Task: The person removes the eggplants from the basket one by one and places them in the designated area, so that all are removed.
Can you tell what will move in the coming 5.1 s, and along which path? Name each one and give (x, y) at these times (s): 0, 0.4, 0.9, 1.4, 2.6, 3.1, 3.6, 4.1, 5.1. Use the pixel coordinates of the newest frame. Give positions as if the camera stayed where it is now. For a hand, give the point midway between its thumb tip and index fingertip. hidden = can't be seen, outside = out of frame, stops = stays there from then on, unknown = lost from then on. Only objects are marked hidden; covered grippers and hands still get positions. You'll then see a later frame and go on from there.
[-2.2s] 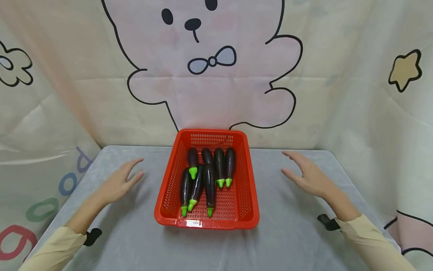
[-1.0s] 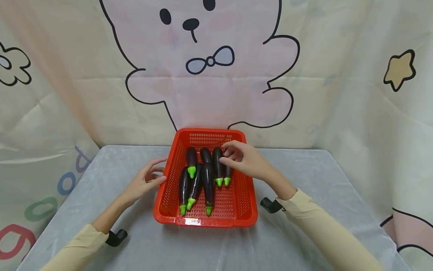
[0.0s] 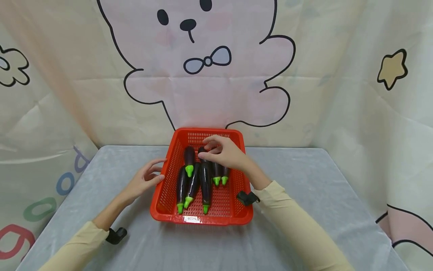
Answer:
purple eggplant with green stem: (206, 186) (206, 186) (206, 186) (206, 186) (204, 186) (203, 180) (214, 176) (227, 170) (265, 158)
right hand: (204, 151) (200, 155) (203, 160) (205, 163) (203, 168) (204, 162) (215, 158) (229, 151) (269, 143)

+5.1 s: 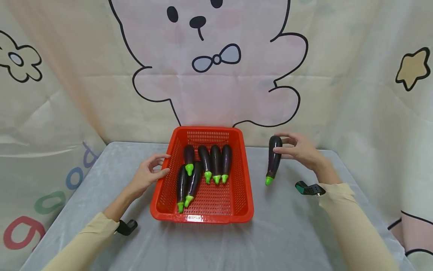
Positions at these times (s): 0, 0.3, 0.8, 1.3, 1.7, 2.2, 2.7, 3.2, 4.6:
purple eggplant with green stem: (273, 160) (267, 162) (262, 163) stops
right hand: (278, 144) (270, 148) (265, 151) (266, 153) (275, 148) (273, 141) (252, 133) (222, 131) (189, 147)

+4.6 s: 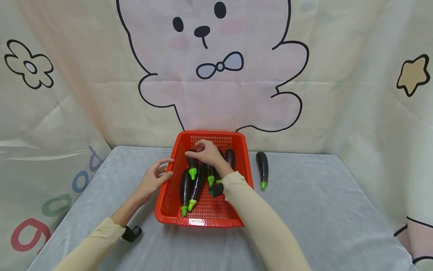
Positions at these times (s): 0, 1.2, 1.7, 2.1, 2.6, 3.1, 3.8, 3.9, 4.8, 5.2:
purple eggplant with green stem: (193, 163) (192, 163) (189, 163) (190, 162) (190, 160) (194, 151) (210, 136) (213, 136) (257, 139) (270, 145)
right hand: (193, 151) (188, 152) (189, 153) (191, 153) (190, 151) (194, 140) (210, 128) (214, 128) (260, 131) (272, 139)

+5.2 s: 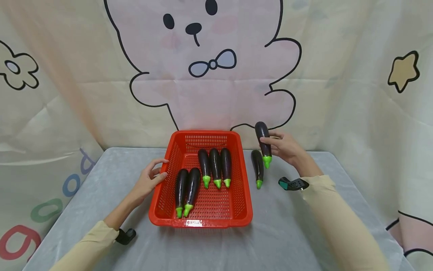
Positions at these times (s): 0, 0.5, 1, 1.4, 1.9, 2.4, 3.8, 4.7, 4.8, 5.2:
purple eggplant with green stem: (264, 143) (275, 152) (275, 164) (273, 167) stops
right hand: (267, 137) (278, 147) (280, 157) (277, 162) (277, 164) (284, 155) (221, 151) (193, 161) (192, 163) (194, 169)

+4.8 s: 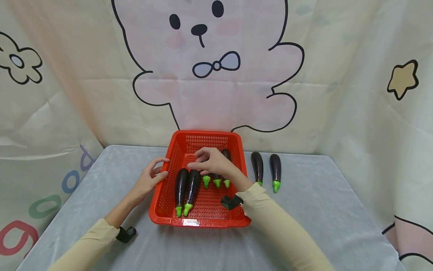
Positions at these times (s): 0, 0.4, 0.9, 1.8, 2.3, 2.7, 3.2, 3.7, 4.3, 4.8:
right hand: (194, 162) (195, 168) (196, 170) (194, 174) (193, 176) (193, 178) (193, 180) (191, 179) (189, 176) (190, 169)

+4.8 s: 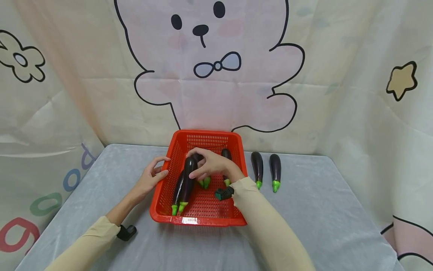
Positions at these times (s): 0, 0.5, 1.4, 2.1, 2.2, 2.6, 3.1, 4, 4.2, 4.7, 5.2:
purple eggplant with green stem: (187, 183) (202, 169) (242, 153) (267, 160) (269, 161) (275, 166) (285, 169) (289, 173) stops
right hand: (191, 168) (204, 154) (248, 137) (274, 144) (276, 147) (281, 152) (292, 156) (296, 161) (297, 163) (298, 160) (285, 151)

